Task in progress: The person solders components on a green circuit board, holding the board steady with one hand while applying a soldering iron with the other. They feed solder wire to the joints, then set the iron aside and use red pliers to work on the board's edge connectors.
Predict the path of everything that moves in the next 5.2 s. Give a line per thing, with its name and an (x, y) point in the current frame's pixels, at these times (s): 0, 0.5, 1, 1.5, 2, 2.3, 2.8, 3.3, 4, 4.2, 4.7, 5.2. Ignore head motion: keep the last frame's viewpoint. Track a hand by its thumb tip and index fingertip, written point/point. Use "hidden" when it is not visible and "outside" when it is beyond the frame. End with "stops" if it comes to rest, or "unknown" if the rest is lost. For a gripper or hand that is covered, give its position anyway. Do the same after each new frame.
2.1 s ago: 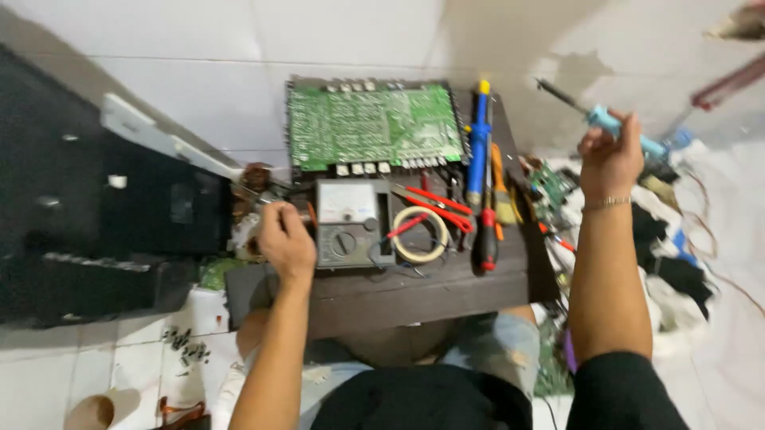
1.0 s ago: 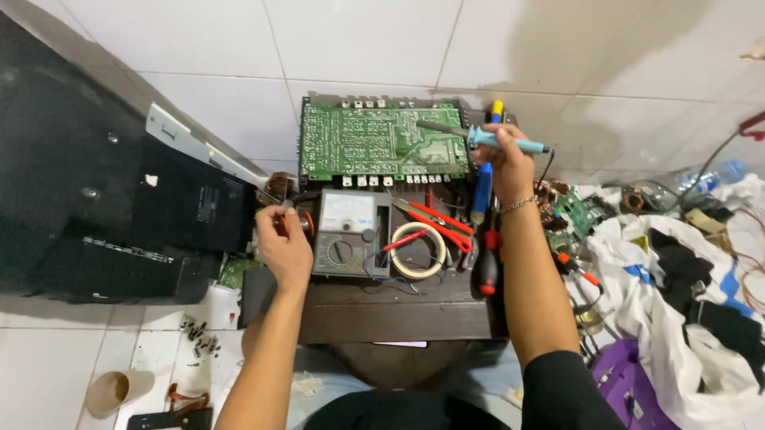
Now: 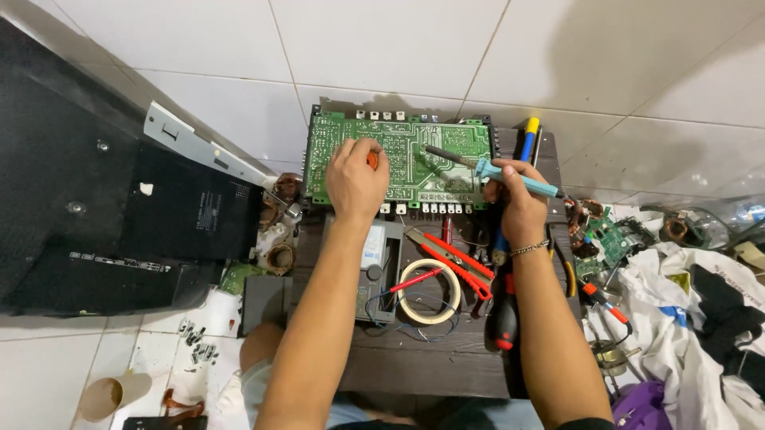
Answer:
orange solder wire spool: (372, 161) (382, 169) (382, 169) (384, 168) (383, 168) (384, 168) stops
right hand: (508, 169)/(496, 163) (498, 170)/(487, 165) (496, 168)/(486, 165) stops

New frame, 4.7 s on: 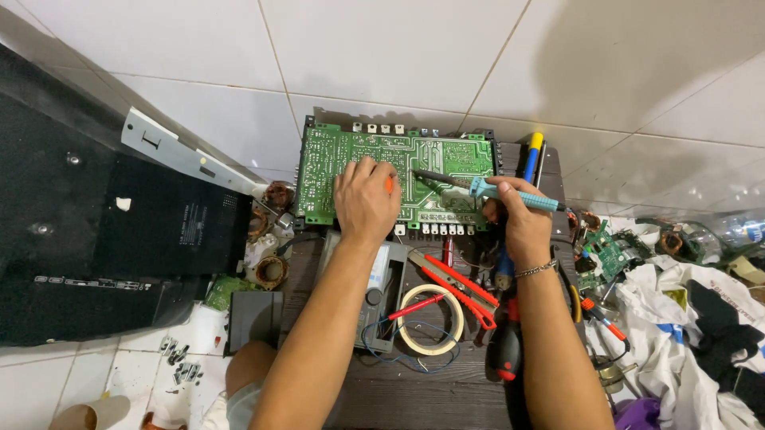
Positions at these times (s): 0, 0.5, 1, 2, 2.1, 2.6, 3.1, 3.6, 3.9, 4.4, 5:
light blue soldering iron: (480, 188) (483, 188) (482, 187) (483, 187) (486, 187) (506, 183) (487, 186) (479, 187) (513, 189) (525, 194) (525, 183)
orange solder wire spool: (388, 185) (390, 185) (391, 185) (390, 185) (390, 185) (380, 188) (432, 222) (434, 232) (425, 213) (414, 188) (403, 160)
left hand: (390, 179)/(390, 178) (392, 179)/(391, 178) (393, 179)/(392, 177) (394, 178)/(391, 176) (394, 177)/(391, 175) (389, 180)/(382, 181) (444, 221)/(438, 218) (447, 232)/(439, 233) unknown
right hand: (503, 183)/(490, 180) (505, 182)/(491, 179) (506, 181)/(492, 179) (506, 182)/(492, 179) (509, 182)/(495, 179) (535, 184)/(516, 176) (481, 203)/(481, 183) (474, 206)/(473, 193) (539, 195)/(524, 184) (543, 190)/(529, 182) (550, 185)/(538, 180)

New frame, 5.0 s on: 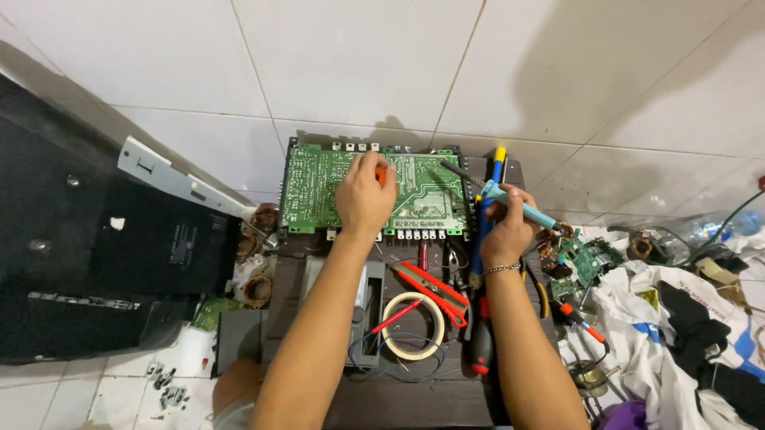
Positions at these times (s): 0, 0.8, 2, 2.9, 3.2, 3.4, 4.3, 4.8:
light blue soldering iron: (494, 191) (483, 198) (483, 197) (514, 197) (515, 199) (513, 201) (520, 202) (526, 212)
orange solder wire spool: (380, 174) (400, 187) (402, 187) (398, 187) (394, 191) (392, 203) (418, 219) (420, 221)
left hand: (392, 171)/(384, 173) (403, 178)/(400, 180) (405, 179)/(403, 180) (407, 178)/(403, 182) (403, 183)/(399, 186) (403, 192)/(399, 194) (429, 212)/(424, 210) (428, 214)/(424, 212)
right hand: (516, 191)/(505, 188) (503, 192)/(494, 192) (502, 193)/(493, 192) (540, 195)/(524, 194) (541, 197)/(524, 198) (538, 196)/(521, 198) (547, 192)/(529, 199) (557, 191)/(544, 206)

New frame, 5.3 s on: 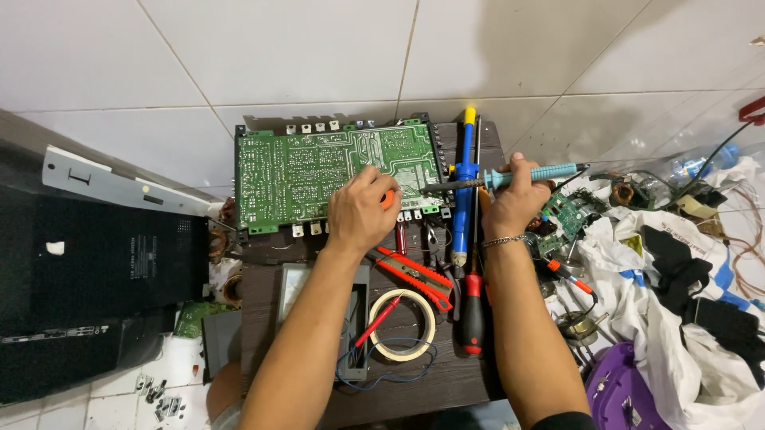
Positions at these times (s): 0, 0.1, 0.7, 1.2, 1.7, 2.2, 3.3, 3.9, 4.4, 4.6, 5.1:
light blue soldering iron: (497, 180) (498, 179) (496, 178) (496, 180) (502, 179) (501, 181) (502, 180) (504, 181) (503, 181) (503, 180) (507, 162)
right hand: (519, 154)/(511, 171) (519, 154)/(511, 170) (517, 155)/(509, 171) (517, 155)/(510, 171) (527, 155)/(520, 172) (525, 156)/(518, 172) (523, 155)/(516, 173) (526, 155)/(518, 173) (525, 156)/(517, 173) (525, 156)/(518, 173) (537, 155)/(521, 162)

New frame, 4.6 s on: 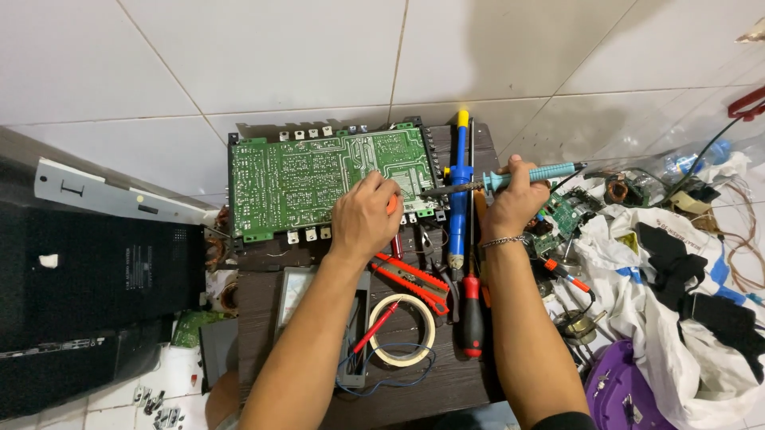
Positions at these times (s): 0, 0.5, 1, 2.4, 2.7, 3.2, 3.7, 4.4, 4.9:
light blue soldering iron: (496, 182) (500, 164) (440, 166) (507, 168) (505, 170) (502, 170) stops
orange solder wire spool: (392, 204) (385, 199) (397, 214) (373, 195) (374, 196) (378, 199) (372, 196) (368, 195) (352, 186)
left hand: (397, 199)/(393, 196) (397, 192)/(392, 193) (410, 201)/(410, 203) (390, 184)/(379, 185) (386, 184)/(377, 179) (388, 188)/(383, 187) (382, 184)/(377, 184) (376, 184)/(372, 186) (357, 174)/(355, 178)
right hand: (517, 158)/(511, 175) (529, 156)/(513, 163) (442, 183)/(443, 167) (536, 166)/(519, 166) (534, 166)/(517, 166) (528, 166)/(512, 167) stops

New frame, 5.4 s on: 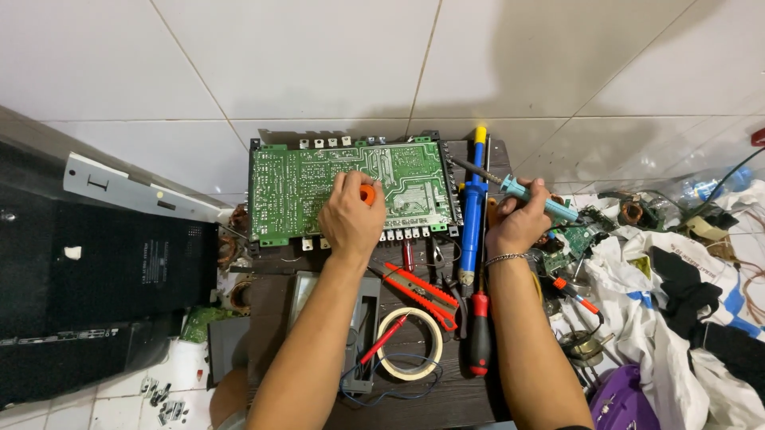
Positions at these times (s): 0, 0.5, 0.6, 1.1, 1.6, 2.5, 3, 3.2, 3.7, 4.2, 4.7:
light blue soldering iron: (513, 186) (510, 187) (510, 187) (471, 192) stops
right hand: (542, 184)/(524, 184) (541, 184)/(521, 183) (541, 184)/(521, 183) (496, 181)/(480, 184) (487, 179)/(473, 183) stops

